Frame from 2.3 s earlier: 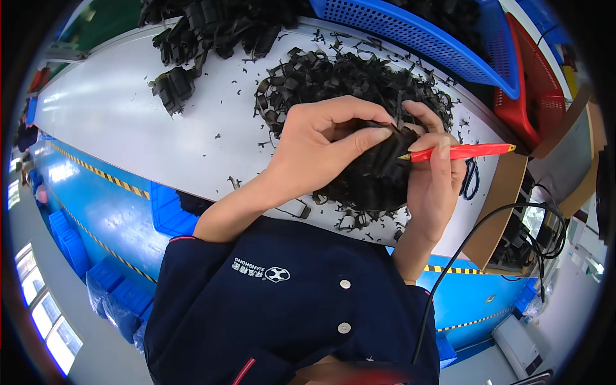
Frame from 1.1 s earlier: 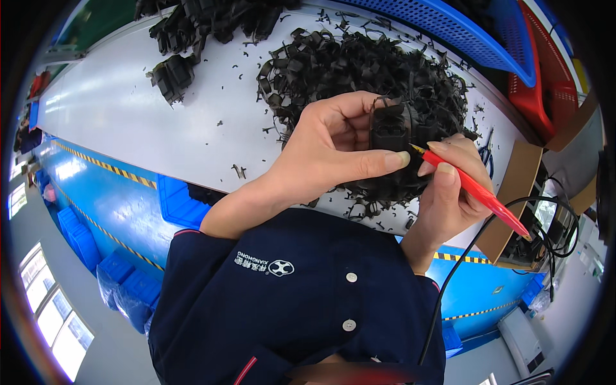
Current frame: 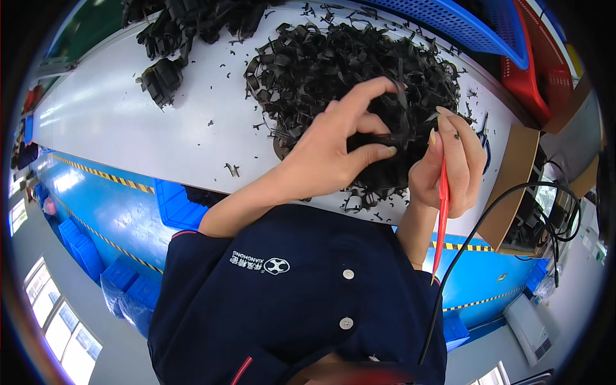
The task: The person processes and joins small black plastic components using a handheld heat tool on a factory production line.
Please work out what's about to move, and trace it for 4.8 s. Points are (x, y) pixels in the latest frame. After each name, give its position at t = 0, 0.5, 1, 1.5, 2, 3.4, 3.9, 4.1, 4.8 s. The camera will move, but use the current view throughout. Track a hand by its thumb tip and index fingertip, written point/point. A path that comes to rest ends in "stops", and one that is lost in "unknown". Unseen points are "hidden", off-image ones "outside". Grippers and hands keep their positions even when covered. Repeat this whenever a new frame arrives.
red pen-shaped tool: (443, 207) (484, 161) (470, 166) (463, 203) (497, 174) (491, 179) (503, 195) (483, 180) (485, 200)
black molded tubular part: (380, 144) (386, 145) (379, 154) (375, 150) (386, 165) (384, 183) (383, 166) (370, 126) (392, 146)
left hand: (384, 155)/(388, 88) (389, 174)/(387, 104) (386, 173)/(379, 122) (380, 163)/(377, 129) (389, 187)/(389, 134) (382, 223)/(406, 175) (383, 193)/(390, 142) (376, 156)/(373, 108) (367, 155)/(356, 129)
right hand: (434, 117)/(448, 112) (447, 113)/(449, 107) (465, 157)/(433, 150) (421, 156)/(429, 144) (499, 161)/(465, 139) (455, 121)/(461, 114) (505, 181)/(480, 148) (480, 175)/(445, 149) (458, 171)/(442, 151)

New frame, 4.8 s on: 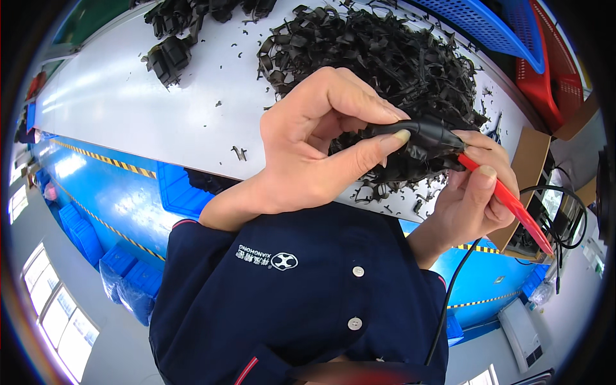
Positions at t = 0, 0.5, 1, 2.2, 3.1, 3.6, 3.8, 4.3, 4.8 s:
red pen-shaped tool: (506, 197) (511, 178) (494, 180) (490, 189) (488, 178) (485, 178) (485, 178) (496, 166) (490, 172)
black molded tubular part: (420, 133) (397, 123) (407, 131) (413, 139) (407, 129) (406, 132) (406, 132) (414, 138) (417, 133)
left hand: (392, 141)/(383, 112) (386, 141)/(405, 105) (385, 146)/(410, 118) (382, 153)/(408, 132) (398, 151)/(407, 102) (394, 149)/(406, 111) (395, 150)/(405, 112) (390, 140)/(403, 115) (393, 141)/(407, 123)
right hand: (483, 165)/(466, 144) (511, 168)/(477, 144) (488, 168)/(455, 147) (466, 156)/(451, 140) (475, 169)/(451, 148) (485, 169)/(452, 146) (480, 163)/(451, 142) (498, 150)/(461, 141) (487, 158)/(449, 144)

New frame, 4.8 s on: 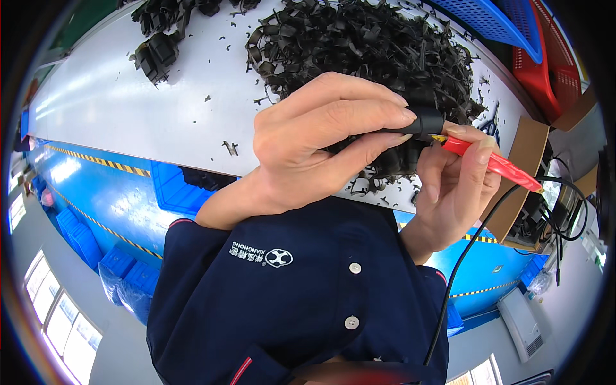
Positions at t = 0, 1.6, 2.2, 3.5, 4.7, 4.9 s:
red pen-shaped tool: (491, 162) (517, 123) (507, 131) (522, 152) (516, 130) (516, 116)
black molded tubular part: (414, 121) (393, 49) hidden hidden hidden hidden
black molded tubular part: hidden hidden hidden (450, 117) (422, 102) (430, 106)
left hand: (389, 130)/(403, 111) (341, 32)/(404, 42) unknown
right hand: (488, 148)/(448, 132) (510, 101)/(483, 93) (496, 101)/(474, 97) (515, 149)/(474, 145) (485, 115)/(459, 103) (482, 103)/(460, 95)

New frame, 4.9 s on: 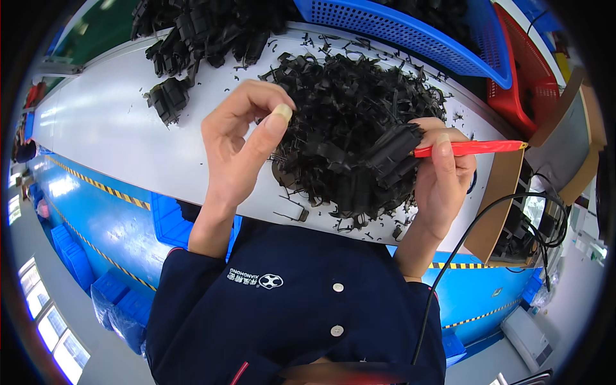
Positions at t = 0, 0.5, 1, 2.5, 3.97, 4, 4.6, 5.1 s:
red pen-shaped tool: (471, 148) (456, 156) (457, 182) (464, 198) (442, 193) (439, 200) (459, 163) (454, 181)
black molded tubular part: (395, 152) (377, 144) (381, 150) (386, 177) (382, 149) (384, 150) (363, 137) (371, 139)
left hand: (303, 132)/(303, 114) (379, 158)/(373, 123) (382, 169)/(377, 125) (386, 202)/(381, 164) (373, 168)/(382, 132) (375, 173)/(382, 137) (368, 156)/(367, 126) (354, 134)/(358, 111)
right hand: (439, 144)/(421, 139) (435, 143)/(412, 136) (439, 161)/(416, 145) (436, 130)/(441, 129) (407, 152)/(404, 139) (410, 147)/(408, 135) (467, 158)/(424, 149) (455, 179)/(416, 164)

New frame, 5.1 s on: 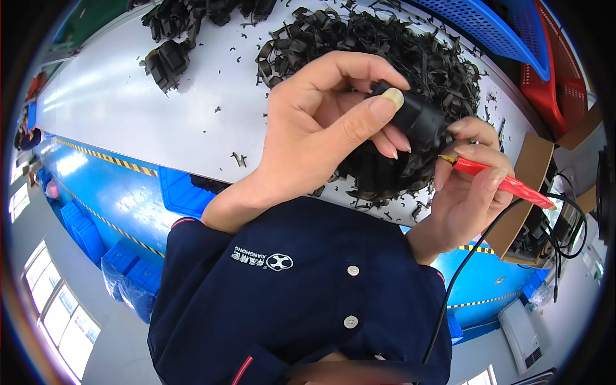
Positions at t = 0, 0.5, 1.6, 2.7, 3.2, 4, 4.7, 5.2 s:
red pen-shaped tool: (500, 180) (502, 166) (498, 169) (494, 162) (488, 158) (491, 154) (492, 169) (524, 189)
black molded tubular part: (412, 114) (408, 134) (412, 143) (410, 132) (410, 127) (413, 121) (416, 124) (411, 122)
left hand: (392, 105)/(396, 77) (391, 111)/(361, 118) (396, 154)/(402, 129) (390, 147)/(400, 107) (395, 145)/(405, 105) (392, 138)/(400, 122) (396, 138)/(408, 133) (397, 144)/(402, 95)
right hand: (502, 179)/(458, 151) (486, 156)/(466, 142) (488, 153)/(460, 138) (504, 157)/(456, 141) (492, 147)/(445, 137) (495, 139)/(451, 132) (459, 132)/(439, 129) (491, 126)/(492, 122)

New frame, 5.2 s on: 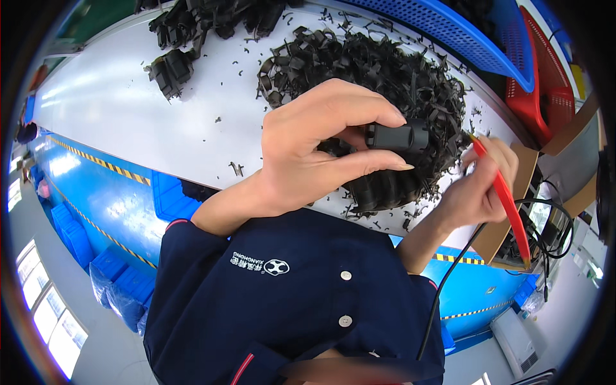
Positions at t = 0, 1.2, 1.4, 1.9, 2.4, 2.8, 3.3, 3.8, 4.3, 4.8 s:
red pen-shaped tool: (504, 195) (502, 169) (501, 165) (490, 160) (497, 157) (480, 177) (486, 177) (478, 188) (486, 211) (495, 157)
black molded tubular part: hidden (395, 154) (406, 133) (417, 141) (399, 155) (401, 150) (420, 140) (412, 135) (411, 152) (383, 169)
left hand: (384, 157)/(390, 113) (386, 152)/(400, 131) (387, 135)/(407, 110) (378, 121)/(441, 123) (398, 159)/(405, 122) (399, 132)/(401, 84) (412, 153)/(415, 127) (407, 147)/(411, 117) (411, 155)/(407, 149) (407, 190)/(411, 133)
right hand: (472, 139)/(473, 136) (499, 137)/(491, 119) (502, 143)/(484, 119) (468, 152)/(441, 138) (480, 128)/(461, 118) (470, 163)/(439, 147) (475, 154)/(448, 135) (473, 166)/(444, 137) (461, 138)/(473, 134) (468, 118)/(469, 118)

